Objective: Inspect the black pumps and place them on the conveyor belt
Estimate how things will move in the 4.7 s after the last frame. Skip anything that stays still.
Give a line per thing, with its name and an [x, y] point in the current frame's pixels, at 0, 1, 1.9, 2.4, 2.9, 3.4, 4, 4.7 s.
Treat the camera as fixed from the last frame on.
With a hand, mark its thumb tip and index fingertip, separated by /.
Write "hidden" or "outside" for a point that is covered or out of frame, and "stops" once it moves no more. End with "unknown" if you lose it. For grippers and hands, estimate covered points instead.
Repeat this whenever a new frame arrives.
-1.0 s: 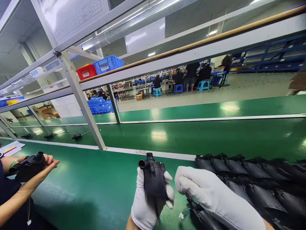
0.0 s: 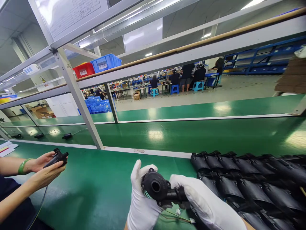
black pump with wires: [158, 188] [160, 191] [174, 175] [159, 114] [138, 124] [113, 136] stops
black pump with wires: [197, 220] [197, 220] [197, 220] [197, 220] [197, 220] [218, 220] hidden hidden
left hand: [168, 198]/[134, 163] [169, 203]/[137, 164] [133, 171]/[133, 162] [150, 179]/[144, 166] [156, 189]/[155, 178] [165, 186]/[163, 177] [161, 173]/[197, 188] [143, 159]/[144, 157]
right hand: [182, 186]/[177, 201] [189, 188]/[181, 203] [190, 167]/[187, 186] [164, 116]/[167, 120] unknown

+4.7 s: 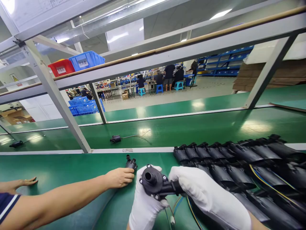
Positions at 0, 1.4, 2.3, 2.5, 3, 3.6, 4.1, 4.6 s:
black pump with wires: [156, 182] hidden [156, 119] [158, 133] [117, 134] stops
black pump with wires: [130, 166] [130, 166] [130, 166] [130, 166] [140, 169] [140, 183] [154, 194] [154, 185]
left hand: [129, 159]/[130, 156] [143, 184]/[139, 172] [147, 181]/[144, 172] [148, 184]/[146, 175] [141, 179]/[140, 170] [134, 167]/[156, 172] [135, 176]/[165, 184] [166, 197]/[129, 162]
right hand: [179, 180]/[180, 193] [176, 170]/[176, 177] [156, 119]/[159, 118] [153, 128]/[156, 128] [143, 164]/[147, 162] [153, 160]/[146, 156] [173, 169]/[170, 179] [173, 178]/[176, 192]

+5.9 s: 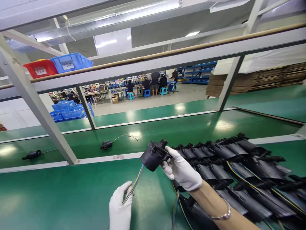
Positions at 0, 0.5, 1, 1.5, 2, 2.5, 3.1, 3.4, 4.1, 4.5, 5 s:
black pump with wires: [155, 155] [175, 105] [171, 132] [169, 138] stops
black pump with wires: [195, 214] [195, 214] [195, 214] [203, 216] [165, 197] [155, 203] [153, 194] [153, 194] [151, 193] [150, 192] [148, 190]
left hand: [130, 190]/[130, 185] [133, 188]/[125, 177] [136, 193]/[131, 182] [139, 194]/[133, 182] [150, 182]/[178, 194] [138, 192]/[169, 200] [168, 212]/[135, 177] [166, 206]/[134, 178] [164, 202]/[133, 178] [158, 200]/[134, 178] [153, 199]/[135, 178]
right hand: [164, 145]/[163, 157] [173, 106]/[175, 106] [169, 136]/[170, 134] [201, 213]/[190, 203] [154, 175]/[151, 173] [169, 178]/[172, 194] [167, 180]/[171, 192] [167, 179]/[170, 192] [164, 175]/[168, 190] [161, 175]/[165, 190] [155, 183]/[163, 191]

